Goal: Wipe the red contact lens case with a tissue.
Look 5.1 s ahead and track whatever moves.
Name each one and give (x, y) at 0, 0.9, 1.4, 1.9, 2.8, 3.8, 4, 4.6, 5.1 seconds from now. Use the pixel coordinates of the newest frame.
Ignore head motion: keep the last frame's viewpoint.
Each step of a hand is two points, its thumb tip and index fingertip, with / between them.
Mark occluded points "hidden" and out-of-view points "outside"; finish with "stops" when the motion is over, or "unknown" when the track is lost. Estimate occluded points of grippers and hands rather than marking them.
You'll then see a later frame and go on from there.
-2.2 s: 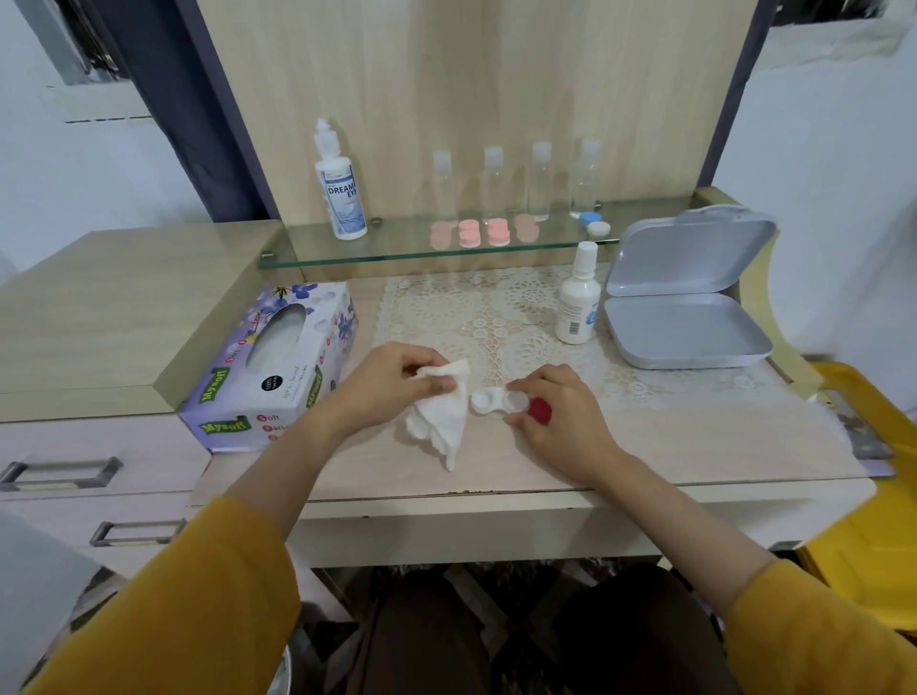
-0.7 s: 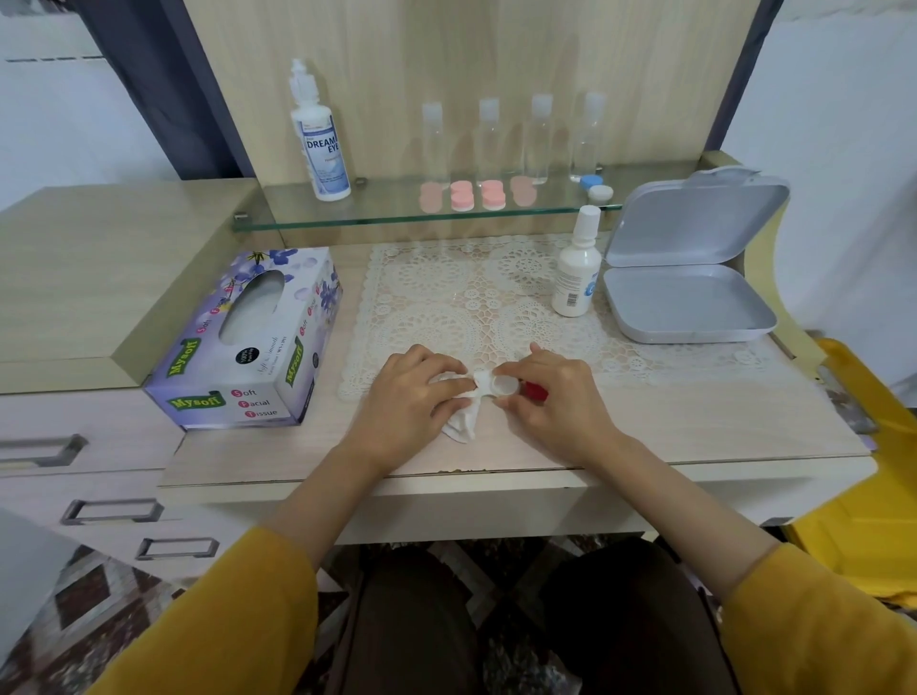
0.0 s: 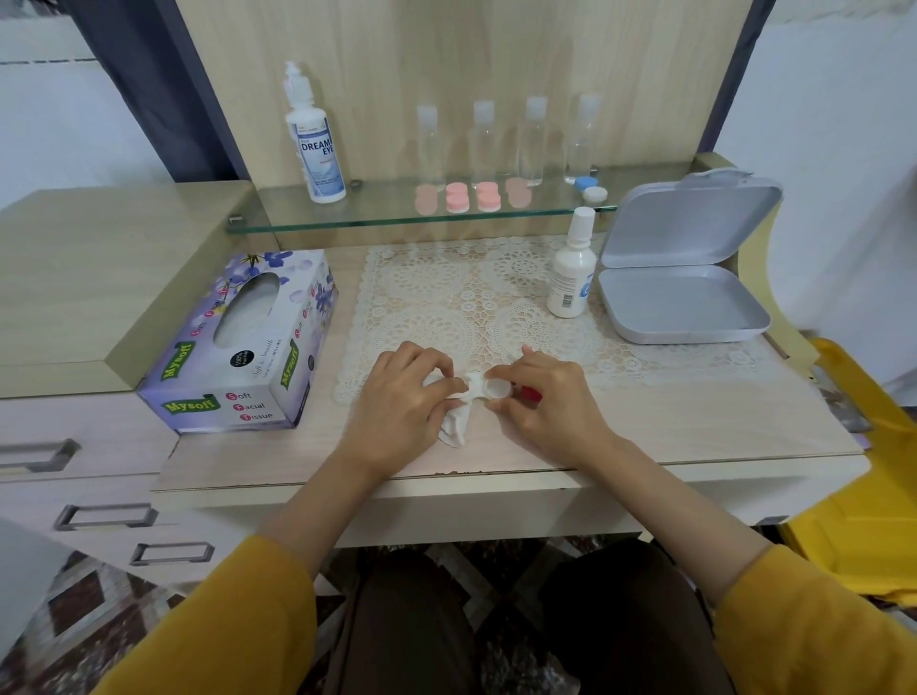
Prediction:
white tissue: (456, 414) (464, 417) (458, 412) (458, 410) (463, 399) (526, 368) (533, 364) (530, 387) (503, 387)
white contact lens case base: (484, 387) (486, 386) (486, 386) (483, 388) (484, 374) (444, 362) (455, 362) (477, 376) (466, 382)
left hand: (449, 387)/(458, 385) (463, 387)/(462, 379) (459, 385)/(456, 381) (452, 388)/(450, 384) (463, 376)/(474, 368) (448, 373)/(448, 346) (456, 375)/(456, 343) (477, 390)/(470, 357) (470, 396)/(466, 365)
right hand: (492, 395)/(483, 379) (488, 394)/(485, 376) (488, 394)/(484, 373) (486, 398)/(480, 375) (494, 388)/(477, 364) (543, 364)/(557, 368) (549, 357)/(563, 365) (514, 366)/(530, 373) (505, 395)/(486, 373)

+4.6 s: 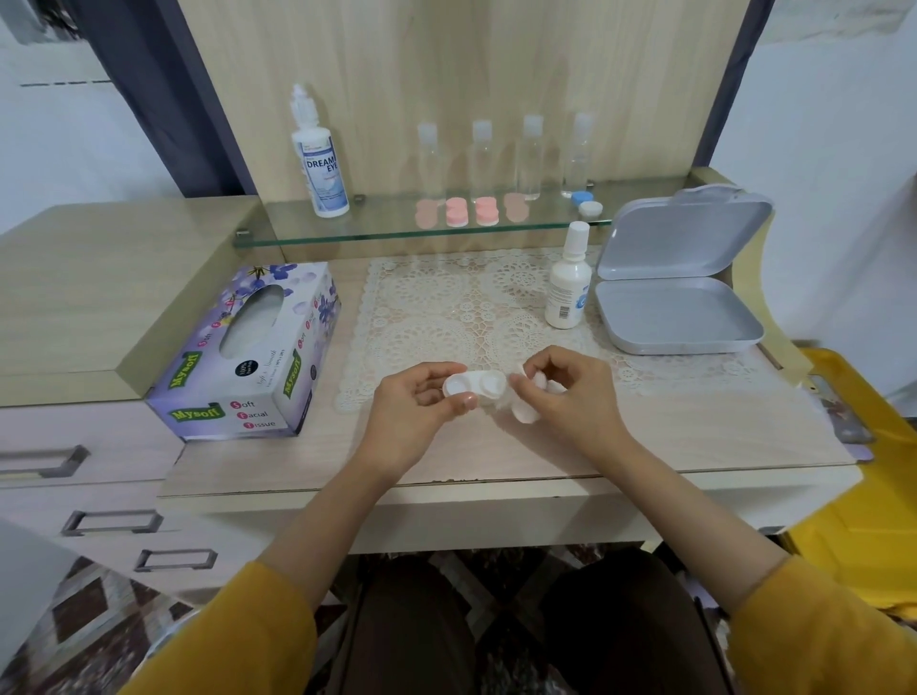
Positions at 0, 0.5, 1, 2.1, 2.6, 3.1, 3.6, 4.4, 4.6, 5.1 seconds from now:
white tissue: (526, 397) (499, 397) (495, 399) (499, 408) (503, 407) (501, 391) (507, 389) (516, 395) (519, 384) (503, 401)
white contact lens case base: (474, 385) (464, 391) (475, 403) (475, 410) (474, 409) (468, 391) (468, 383) (468, 372) (471, 371) (474, 347)
left hand: (474, 400)/(467, 368) (467, 405)/(464, 375) (476, 420)/(473, 387) (473, 423)/(470, 398) (475, 421)/(472, 398) (465, 403)/(466, 380) (465, 393)/(467, 370) (459, 371)/(453, 345) (467, 372)/(460, 349) (498, 378)/(498, 384)
right hand: (511, 376)/(525, 383) (501, 404)/(483, 383) (506, 409)/(501, 400) (503, 413)/(501, 415) (498, 409)/(494, 411) (492, 395)/(492, 386) (500, 387)/(495, 388) (482, 397)/(482, 343) (479, 377)/(480, 355) (486, 365)/(475, 372)

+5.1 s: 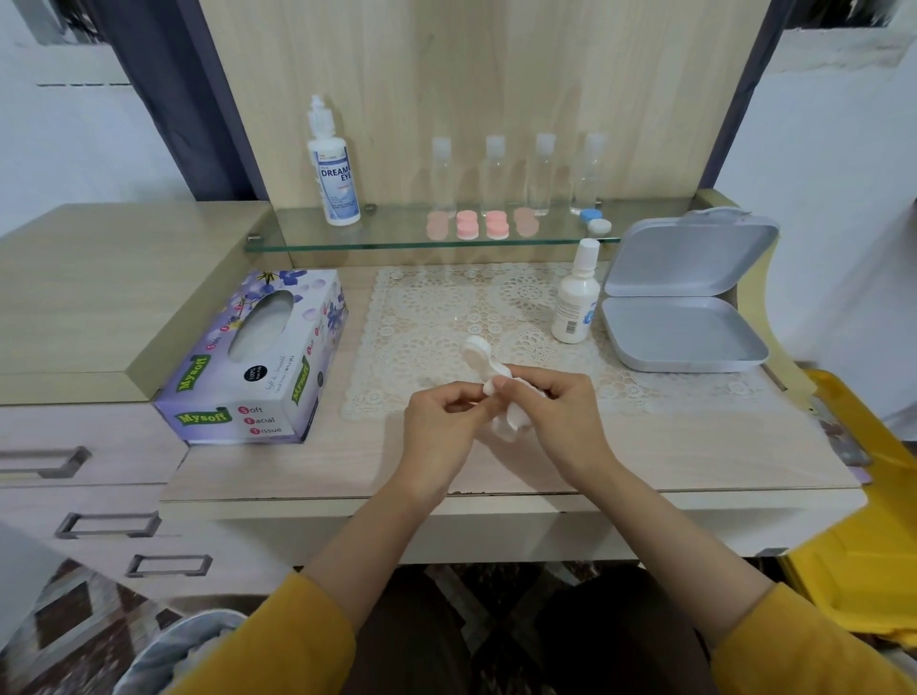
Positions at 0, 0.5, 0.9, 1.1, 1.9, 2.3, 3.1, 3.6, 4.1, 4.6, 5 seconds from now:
white tissue: (512, 414) (452, 404) (460, 406) (461, 407) (455, 421) (452, 419) (461, 414) (467, 410) (526, 397) (518, 406) (521, 416)
white contact lens case base: (484, 360) (507, 369) (499, 389) (496, 390) (486, 396) (487, 396) (488, 389) (492, 365) (453, 363) (481, 392) (487, 394)
left hand: (507, 391)/(506, 397) (459, 378)/(456, 376) (481, 393)/(477, 363) (480, 392)/(477, 380) (481, 406)/(471, 386) (477, 399)/(470, 387) (481, 381)/(480, 366) (480, 372)/(478, 357) (439, 364)/(439, 355) (477, 386)/(475, 374) (484, 391)/(484, 377)
right hand: (496, 377)/(485, 384) (524, 372)/(511, 359) (511, 384)/(506, 382) (510, 382)/(505, 380) (503, 386)/(495, 383) (504, 386)/(496, 383) (495, 384)/(491, 374) (463, 407)/(478, 413) (534, 389)/(555, 393) (507, 381)/(518, 385) (503, 384)/(503, 376)

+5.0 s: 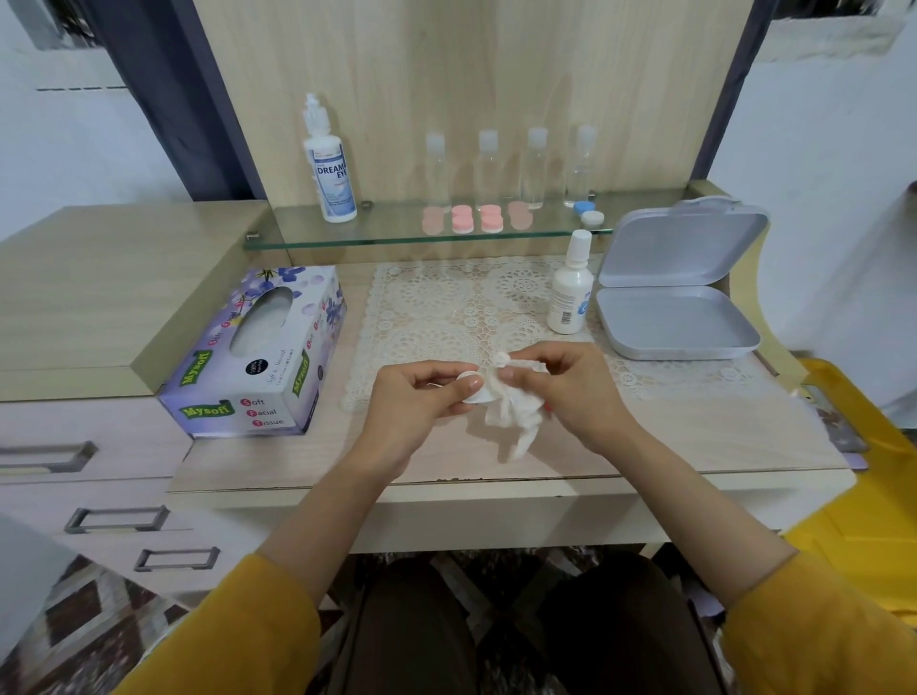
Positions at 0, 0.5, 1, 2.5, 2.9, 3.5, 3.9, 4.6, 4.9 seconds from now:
white tissue: (516, 403) (512, 404) (521, 393) (474, 456) (273, 619) (234, 635) (214, 683) stops
left hand: (479, 380)/(479, 367) (472, 372)/(471, 360) (480, 373)/(480, 364) (388, 431)/(395, 413) (109, 681)/(118, 662) outside outside (83, 653)/(102, 636) (210, 531)/(223, 521)
right hand: (498, 373)/(498, 365) (499, 385)/(493, 353) (506, 361)/(503, 362) (434, 443)/(423, 443) (204, 633)/(192, 639) (181, 633)/(180, 643) (152, 648)/(164, 648) (136, 637)/(144, 616) (251, 526)/(248, 502)

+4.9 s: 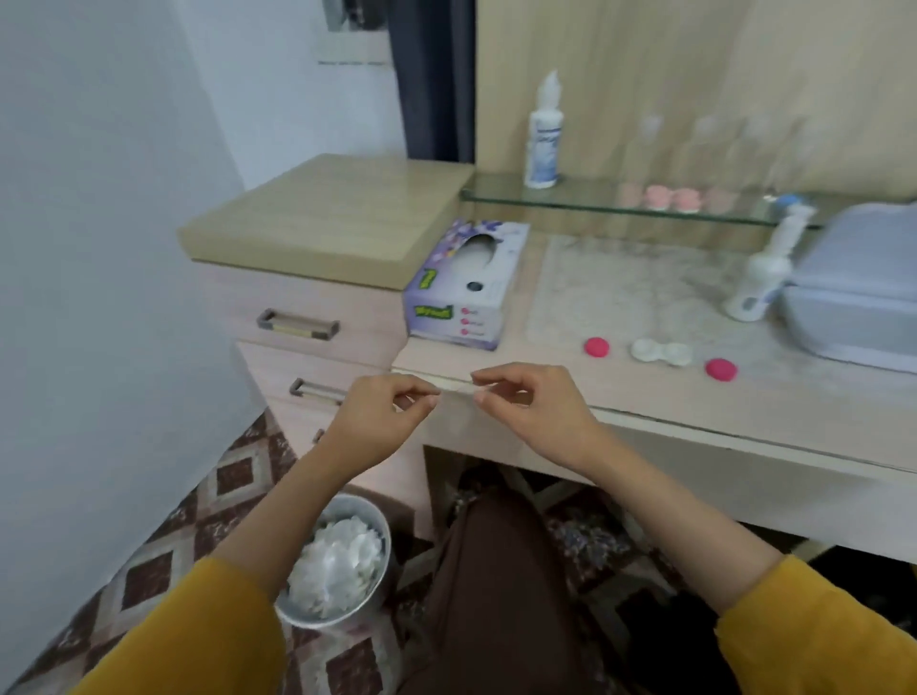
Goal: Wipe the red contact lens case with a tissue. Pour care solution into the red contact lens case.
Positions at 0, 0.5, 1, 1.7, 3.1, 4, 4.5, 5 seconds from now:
small white solution bottle: (759, 282) (759, 282) (758, 282) (757, 321) (756, 329) (714, 332) (701, 338) (699, 332)
small white bottle cap: (789, 229) (789, 229) (789, 229) (792, 267) (722, 254) (582, 313) stops
left hand: (434, 395)/(440, 392) (569, 344)/(574, 327) (560, 335)/(570, 318) (636, 284)/(642, 268) (729, 273)/(725, 250) (655, 361)/(644, 347) stops
right hand: (475, 394)/(469, 379) (710, 343)/(709, 329) (752, 282)/(799, 259) (744, 325)/(765, 298) (736, 341)/(760, 311) (732, 352)/(722, 309) (730, 359)/(699, 319) (725, 336)/(695, 301)

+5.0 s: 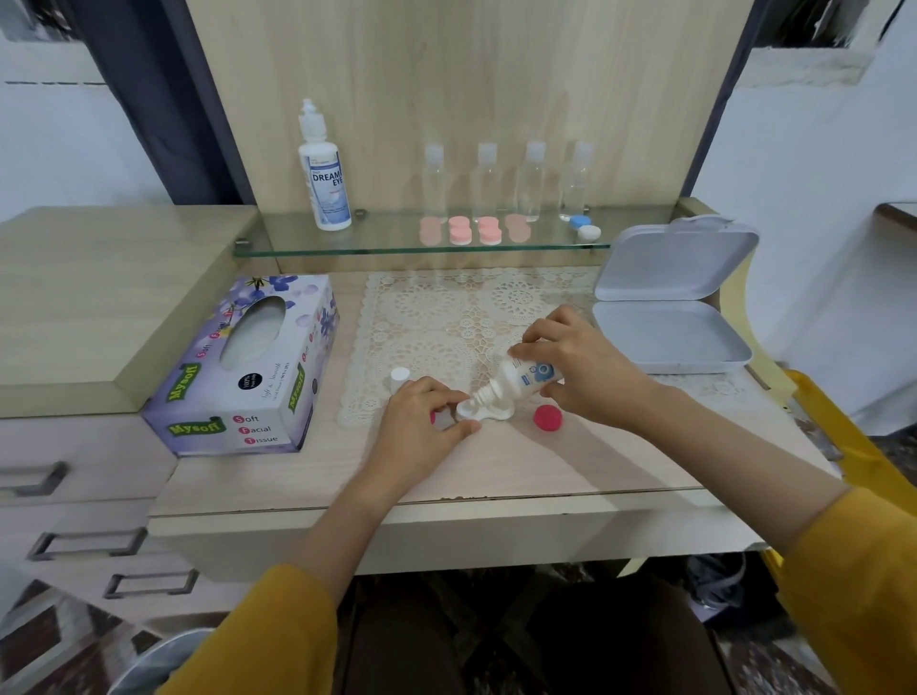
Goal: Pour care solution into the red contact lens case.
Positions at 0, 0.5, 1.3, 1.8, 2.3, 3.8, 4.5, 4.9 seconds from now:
small white solution bottle: (521, 377) (520, 374) (526, 378) (559, 370) (556, 375) (582, 344) (586, 368) (588, 369)
small white bottle cap: (400, 378) (400, 378) (400, 378) (400, 378) (400, 378) (400, 378) (417, 362) (600, 293)
left hand: (479, 419)/(473, 395) (478, 419)/(472, 394) (479, 419)/(471, 395) (477, 420)/(471, 396) (477, 423)/(472, 399) (477, 419)/(465, 385) (426, 367)/(427, 344) (607, 305)/(611, 275)
right hand: (546, 377)/(512, 344) (536, 372)/(506, 340) (534, 383)/(508, 341) (575, 381)/(544, 335) (566, 380)/(538, 339) (567, 374)/(577, 337) (571, 385)/(597, 336) (573, 386)/(604, 336)

